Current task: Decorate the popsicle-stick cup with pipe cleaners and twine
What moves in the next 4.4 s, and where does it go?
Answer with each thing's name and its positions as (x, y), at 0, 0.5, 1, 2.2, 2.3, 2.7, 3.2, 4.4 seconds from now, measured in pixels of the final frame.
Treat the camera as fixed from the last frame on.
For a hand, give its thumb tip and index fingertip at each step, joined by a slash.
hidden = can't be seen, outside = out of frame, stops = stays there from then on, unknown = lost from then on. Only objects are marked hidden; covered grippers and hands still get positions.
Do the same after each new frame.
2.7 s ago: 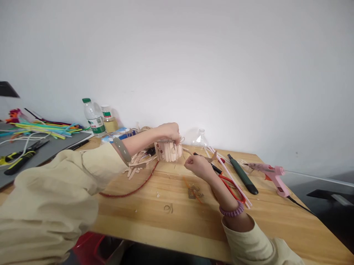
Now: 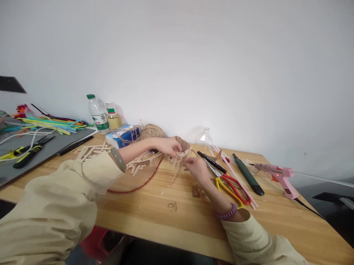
popsicle-stick cup: (180, 150) (179, 150) (180, 149) (177, 146) (177, 146) (182, 153) (184, 151) (171, 141)

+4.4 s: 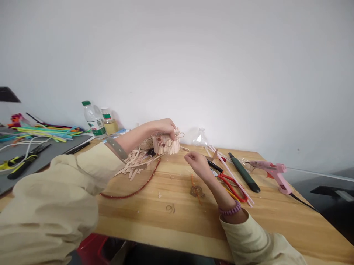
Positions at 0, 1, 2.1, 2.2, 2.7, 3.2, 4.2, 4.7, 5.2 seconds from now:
popsicle-stick cup: (166, 143) (177, 154) (174, 148) (174, 149) (174, 146) (173, 146) (172, 146) (174, 147) (177, 153)
left hand: (175, 140)/(172, 136) (173, 160)/(171, 155) (168, 145)/(164, 149) (168, 146)/(164, 150) (166, 147)/(163, 149) (166, 147)/(163, 149) (166, 145)/(165, 147) (169, 148)/(164, 151) (170, 157)/(173, 154)
right hand: (184, 155)/(184, 152) (194, 151)/(196, 147) (174, 159)/(178, 165) (176, 157)/(180, 165) (179, 156)/(182, 163) (180, 156)/(181, 162) (178, 159)/(178, 161) (191, 151)/(192, 155) (193, 151)/(193, 148)

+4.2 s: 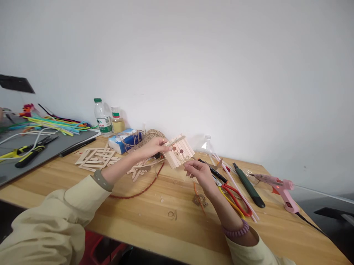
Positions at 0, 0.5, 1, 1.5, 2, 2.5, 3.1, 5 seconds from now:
popsicle-stick cup: (179, 151) (179, 152) (182, 158) (182, 159) (181, 159) (179, 164) (178, 163) (190, 178)
left hand: (174, 149)/(171, 152) (175, 153)/(169, 155) (175, 162)/(178, 159) (173, 165)/(181, 150) (174, 171)/(177, 145) (168, 178)/(173, 144) (168, 176)/(172, 144) (182, 182)/(179, 150)
right hand: (184, 165)/(184, 167) (197, 158)/(197, 162) (199, 158)/(198, 154) (193, 166)/(191, 159) (186, 170)/(192, 154) (183, 180)/(192, 148) (179, 179)/(176, 170) unknown

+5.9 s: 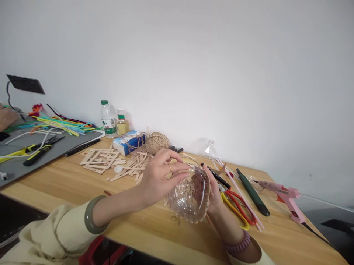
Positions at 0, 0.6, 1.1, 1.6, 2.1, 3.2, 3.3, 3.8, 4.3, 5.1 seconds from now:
popsicle-stick cup: (188, 193) (188, 196) (189, 198) (191, 200) (190, 170) (190, 179) (192, 176) (189, 176) (185, 171) (183, 163)
dark red pipe cleaner: (108, 194) (108, 194) (108, 194) (108, 194) (108, 194) (108, 194) (108, 194) (108, 194) (108, 194) (147, 193)
thin orange strip: (206, 206) (206, 206) (206, 206) (206, 206) (206, 206) (206, 206) (206, 206) (206, 206) (206, 206) (193, 202)
small twine scrap: (204, 205) (204, 205) (204, 205) (204, 205) (204, 205) (204, 205) (204, 205) (204, 205) (204, 205) (199, 216)
left hand: (187, 172)/(191, 168) (186, 168)/(190, 169) (186, 172)/(190, 173) (188, 172)/(192, 176) (171, 150)/(173, 155) (187, 173)/(186, 175) (182, 177)/(180, 178) (176, 176)/(183, 147) (176, 174)/(177, 171) (158, 181)/(155, 175)
right hand: (201, 165)/(196, 171) (198, 165)/(199, 175) (199, 167)/(195, 173) (198, 167)/(194, 168) (200, 163)/(191, 159) (201, 168)/(194, 162) (201, 171)/(196, 161) (196, 177)/(191, 165) (192, 176)/(186, 169) (199, 207)/(193, 196)

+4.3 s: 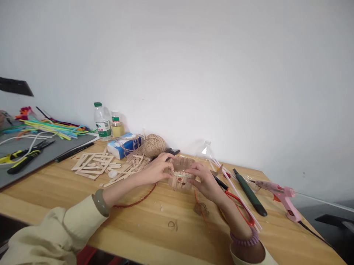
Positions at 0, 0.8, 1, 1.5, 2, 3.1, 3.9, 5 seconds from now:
popsicle-stick cup: (182, 174) (179, 165) stops
dark red pipe cleaner: (142, 200) (141, 200) (150, 186) (128, 173) (121, 175) (125, 177) stops
thin orange strip: (200, 206) (190, 206) (190, 217) stops
small twine scrap: (201, 209) (197, 221) (200, 231) (198, 224) (200, 222) stops
small reddish-brown decoration piece: hidden hidden hidden hidden hidden (183, 174) (175, 185) (172, 181)
left hand: (172, 177)/(173, 174) (154, 185)/(151, 179) (144, 190)/(145, 192) (138, 170)/(142, 173) (149, 174)/(151, 176) (176, 179)/(181, 177) (178, 186)/(177, 186) (176, 182)/(175, 180)
right hand: (189, 178)/(183, 172) (197, 211)/(190, 199) (198, 219)/(191, 202) (196, 211)/(188, 203) (197, 174)/(198, 172) (187, 181)/(184, 173) (218, 175)/(215, 173) (226, 202)/(236, 210)

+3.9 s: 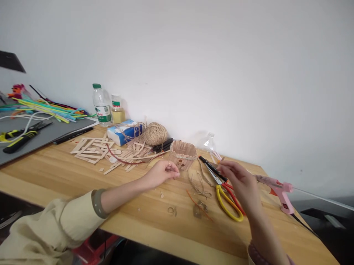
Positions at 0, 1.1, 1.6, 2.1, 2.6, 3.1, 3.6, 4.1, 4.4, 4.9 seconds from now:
red and yellow scissors: (224, 191) (234, 191) (259, 190) (264, 196) (206, 202) (200, 200) (199, 200) stops
small reddish-brown decoration piece: (177, 174) (174, 170) (171, 174) (171, 171) (181, 167) (185, 166) (184, 169) stops
left hand: (179, 175)/(178, 175) (178, 171)/(177, 169) (174, 178)/(174, 174) (175, 175)/(174, 170) (183, 170)/(178, 167) (187, 170)/(183, 169) (187, 173)/(183, 171) stops
right hand: (222, 167)/(219, 165) (226, 192)/(235, 201) (241, 187)/(243, 186) (247, 194)/(247, 196) (195, 207)/(196, 209) (190, 208)/(190, 203) (190, 207)/(188, 202) (188, 208)/(189, 203) (190, 209)/(188, 206) (187, 207)/(188, 205)

